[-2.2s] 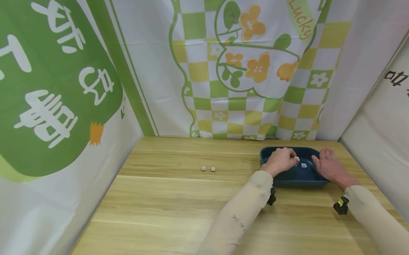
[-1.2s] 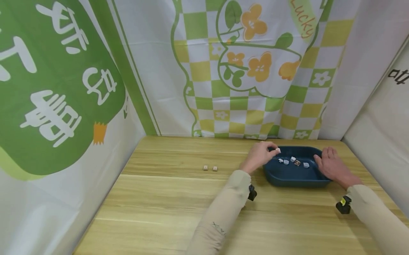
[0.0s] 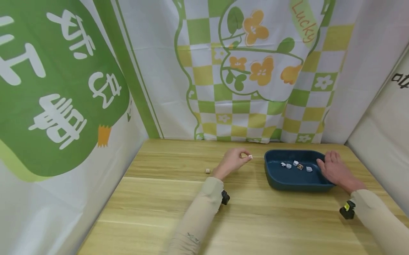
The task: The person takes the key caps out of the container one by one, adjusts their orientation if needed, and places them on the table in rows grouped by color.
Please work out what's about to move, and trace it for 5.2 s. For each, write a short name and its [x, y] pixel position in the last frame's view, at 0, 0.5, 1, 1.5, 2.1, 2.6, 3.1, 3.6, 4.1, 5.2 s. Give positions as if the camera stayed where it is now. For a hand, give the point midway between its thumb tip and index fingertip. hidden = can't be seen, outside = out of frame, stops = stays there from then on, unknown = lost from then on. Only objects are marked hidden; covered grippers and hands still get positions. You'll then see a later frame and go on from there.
pale pink key cap: [251, 157] [242, 158] [235, 162] [229, 166] [227, 171] stops
left hand: [245, 156] [236, 158] [229, 162] [224, 165] [222, 170] [221, 171] [225, 159] [235, 156] [250, 157] [280, 160]

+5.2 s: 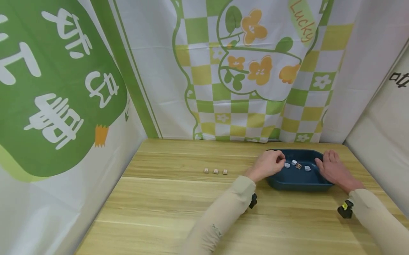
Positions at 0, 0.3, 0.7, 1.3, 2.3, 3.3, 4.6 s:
left hand: [278, 160] [286, 161] [295, 165] [296, 165] [293, 166] [295, 164] [289, 169]

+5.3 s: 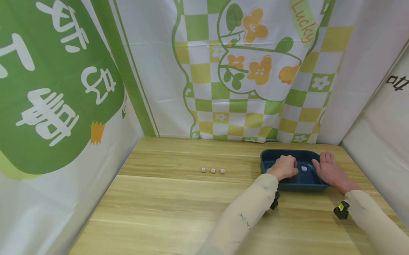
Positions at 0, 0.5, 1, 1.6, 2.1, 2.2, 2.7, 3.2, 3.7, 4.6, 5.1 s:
pale pink key cap: hidden [295, 166] [291, 160] [284, 154] [278, 150] [275, 151] [269, 152] [260, 152] [254, 155] [240, 164] [234, 168]
left hand: [289, 168] [288, 166] [284, 160] [278, 154] [271, 151] [269, 151] [263, 150] [255, 151] [247, 155] [234, 164] [229, 167]

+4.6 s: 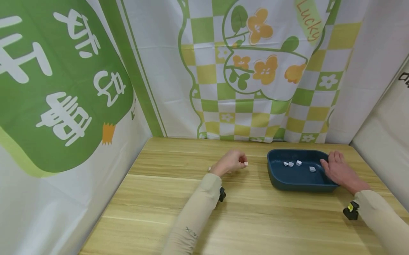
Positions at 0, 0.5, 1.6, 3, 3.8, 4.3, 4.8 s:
pale pink key cap: [246, 164] [241, 167] [238, 171] stops
left hand: [240, 164] [235, 167] [232, 171] [248, 155] [267, 157] [277, 156] [292, 162]

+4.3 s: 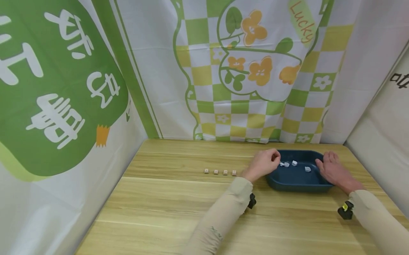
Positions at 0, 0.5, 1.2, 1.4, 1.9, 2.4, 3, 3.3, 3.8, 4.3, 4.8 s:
left hand: [272, 157] [287, 162] [293, 163] [295, 163] [296, 165] [297, 166] [300, 166] [300, 166] [300, 166] stops

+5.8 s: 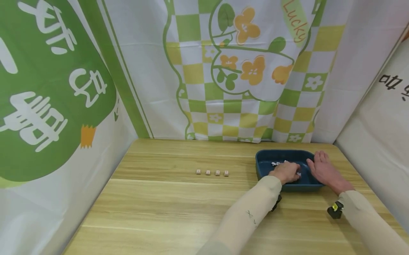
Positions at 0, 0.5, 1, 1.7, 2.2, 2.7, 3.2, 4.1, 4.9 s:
white key cap: [299, 174] [297, 174] [294, 170] [289, 166] [286, 162] [280, 160] [275, 158] [256, 158] [242, 158]
left hand: [292, 175] [290, 174] [287, 172] [285, 166] [282, 162] [273, 160] [270, 159] [252, 157] [237, 158]

